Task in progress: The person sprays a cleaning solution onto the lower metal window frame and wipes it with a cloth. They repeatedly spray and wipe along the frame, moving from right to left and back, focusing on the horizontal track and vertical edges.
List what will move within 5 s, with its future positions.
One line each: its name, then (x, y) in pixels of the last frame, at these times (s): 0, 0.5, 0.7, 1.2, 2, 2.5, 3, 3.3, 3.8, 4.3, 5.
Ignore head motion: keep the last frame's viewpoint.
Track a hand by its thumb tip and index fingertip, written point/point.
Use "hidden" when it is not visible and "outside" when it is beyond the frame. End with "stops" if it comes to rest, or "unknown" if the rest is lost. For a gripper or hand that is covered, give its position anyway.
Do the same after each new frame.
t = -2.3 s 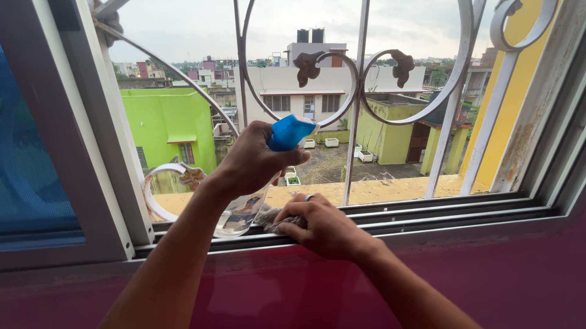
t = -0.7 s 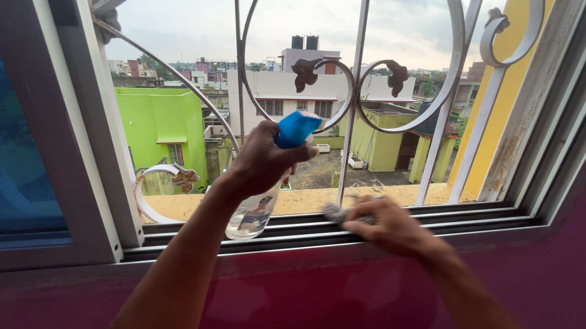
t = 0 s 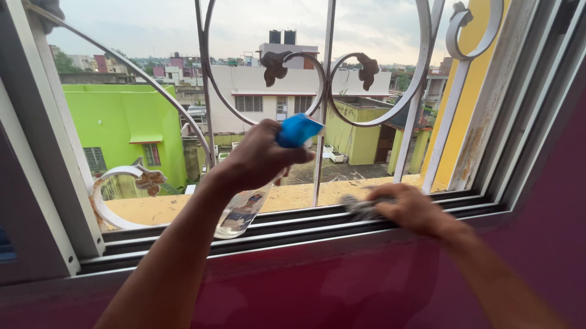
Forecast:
clear spray bottle with blue nozzle: (260, 183) (287, 192) (289, 190) (284, 186) (271, 182) (288, 188) (321, 196) (331, 197) (329, 193) (332, 198) (317, 180)
gray cleaning cloth: (366, 208) (395, 202) (395, 201) (394, 201) (332, 210) (404, 197) (417, 194) (421, 193) (417, 193) (419, 194) (351, 203)
left hand: (312, 156)/(295, 164) (345, 196)/(331, 195) (339, 192)/(328, 192) (336, 182)/(327, 181) (317, 161)/(305, 162) (337, 185)/(327, 181) (368, 195)/(360, 196) (377, 203)/(369, 202) (378, 194)/(369, 196) (375, 201)/(367, 202) (367, 170)/(354, 170)
right hand: (383, 211)/(372, 206) (407, 203)/(397, 199) (408, 204)/(397, 200) (406, 205)/(397, 199) (349, 215)/(341, 214) (415, 198)/(406, 192) (430, 191)/(422, 184) (430, 191)/(422, 184) (427, 190)/(421, 185) (427, 192)/(420, 187) (357, 210)/(347, 203)

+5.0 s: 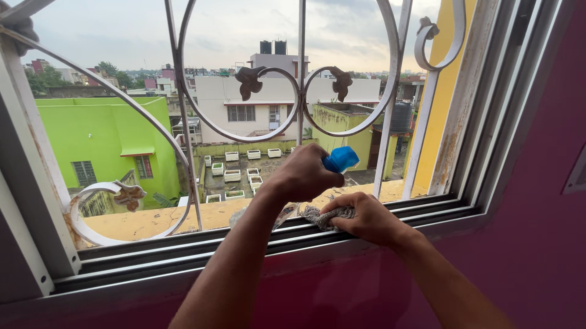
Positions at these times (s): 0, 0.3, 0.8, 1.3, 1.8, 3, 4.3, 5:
clear spray bottle with blue nozzle: (291, 196) (292, 194) (291, 194) (294, 196) (296, 201) (293, 206) (318, 203) (325, 206)
gray cleaning cloth: (327, 217) (357, 215) (338, 214) (359, 215) (384, 207) (376, 210) (402, 194) (401, 193)
left hand: (340, 184)/(327, 184) (342, 184)/(329, 184) (342, 182)/(329, 183) (347, 187)/(332, 188) (345, 198)/(338, 197) (339, 205)/(330, 203) (366, 202)/(358, 204) (370, 210)/(361, 210)
right hand: (332, 224)/(323, 217) (373, 219)/(361, 215) (338, 222)/(342, 221) (362, 215)/(365, 214) (379, 204)/(387, 203) (376, 207)/(379, 201) (404, 188)/(412, 186) (401, 190)/(408, 186)

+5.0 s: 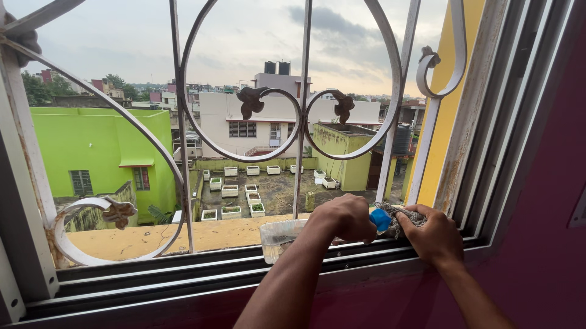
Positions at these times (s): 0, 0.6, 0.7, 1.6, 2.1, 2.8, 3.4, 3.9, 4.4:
clear spray bottle with blue nozzle: (320, 232) (320, 232) (319, 233) (319, 228) (327, 216) (338, 212) (341, 228) stops
gray cleaning cloth: (399, 220) (394, 220) (394, 221) (395, 231) (353, 239) (395, 231) (424, 227) stops
left hand: (367, 238)/(358, 238) (361, 244)/(353, 243) (365, 244)/(357, 245) (363, 234)/(354, 235) (376, 207)/(365, 209) (387, 204)/(375, 203) (386, 227)/(380, 226) (386, 230)/(379, 233) (384, 233)/(381, 232)
right hand: (399, 217)/(406, 213) (396, 218)/(405, 212) (397, 219)/(405, 213) (389, 229)/(391, 222) (361, 253)/(358, 247) (406, 240)/(398, 230) (434, 229)/(430, 221) stops

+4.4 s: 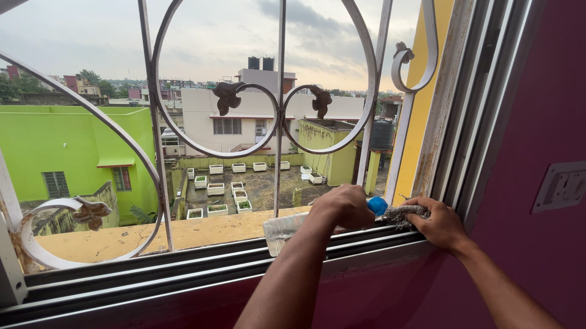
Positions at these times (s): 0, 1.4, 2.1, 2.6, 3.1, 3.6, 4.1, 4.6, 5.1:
clear spray bottle with blue nozzle: (320, 222) (313, 205) (330, 200) (332, 202) (331, 204) (333, 205) (336, 214) (339, 217) (353, 218)
gray cleaning cloth: (403, 215) (393, 220) (367, 222) (367, 222) (367, 222) (401, 219) (413, 203) (415, 206) (420, 210)
left hand: (363, 222)/(361, 221) (365, 195)/(349, 193) (371, 187)/(357, 188) (375, 192)/(363, 191) (375, 195)/(363, 191) (380, 199)/(368, 197) (380, 211)/(370, 214) (380, 214)/(373, 216) (398, 213)/(388, 211)
right hand: (407, 216)/(404, 208) (406, 227)/(395, 218) (367, 234)/(362, 224) (368, 234)/(364, 224) (366, 233)/(362, 224) (406, 227)/(402, 221) (424, 204)/(419, 194) (421, 206)/(418, 198) (418, 206)/(418, 198)

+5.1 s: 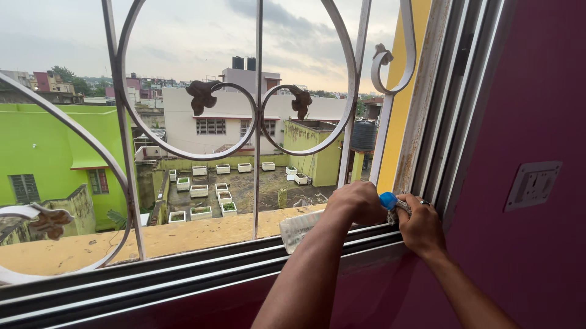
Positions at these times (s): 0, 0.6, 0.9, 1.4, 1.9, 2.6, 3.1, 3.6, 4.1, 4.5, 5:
clear spray bottle with blue nozzle: (334, 219) (337, 219) (338, 221) (332, 221) (327, 221) (296, 202) (287, 203) (288, 203) (283, 202) (282, 203) (265, 202)
gray cleaning cloth: (399, 209) (401, 210) (403, 212) (398, 211) (394, 212) (324, 230) (381, 215) (381, 212) (378, 212) (356, 217) (386, 213)
left hand: (377, 214)/(368, 212) (388, 212)/(372, 219) (384, 218)/(371, 216) (375, 216)/(363, 216) (374, 219)/(362, 214) (334, 189)/(323, 191) (329, 180)/(319, 183) (332, 179)/(323, 185) (324, 175)/(310, 185) (323, 175)/(306, 185) (299, 163)/(289, 171)
right hand: (397, 206)/(398, 198) (396, 208)/(402, 196) (397, 209)/(398, 200) (396, 211)/(394, 201) (388, 213)/(391, 204) (331, 238)/(330, 227) (387, 219)/(390, 205) (386, 217)/(396, 202) (383, 215)/(395, 206) (356, 224)/(366, 213) (392, 218)/(401, 204)

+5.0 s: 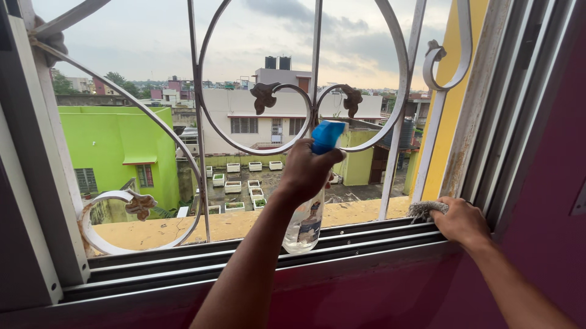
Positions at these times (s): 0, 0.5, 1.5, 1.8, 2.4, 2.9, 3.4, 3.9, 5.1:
gray cleaning cloth: (426, 209) (423, 206) (404, 213) (373, 222) (427, 209) (433, 204) (431, 204) (423, 208) (352, 226)
left hand: (343, 155)/(332, 163) (347, 161)/(336, 169) (337, 158)/(329, 169) (333, 155)/(327, 166) (332, 156)/(325, 166) (330, 157)/(324, 166) (327, 156)/(320, 163) stops
right hand: (433, 214)/(442, 201) (430, 209)/(436, 201) (404, 218)/(408, 211) (372, 229)/(377, 220) (435, 211)/(438, 203) (441, 206)/(445, 199) (438, 206)/(440, 198) (430, 212)/(436, 202) (356, 231)/(354, 219)

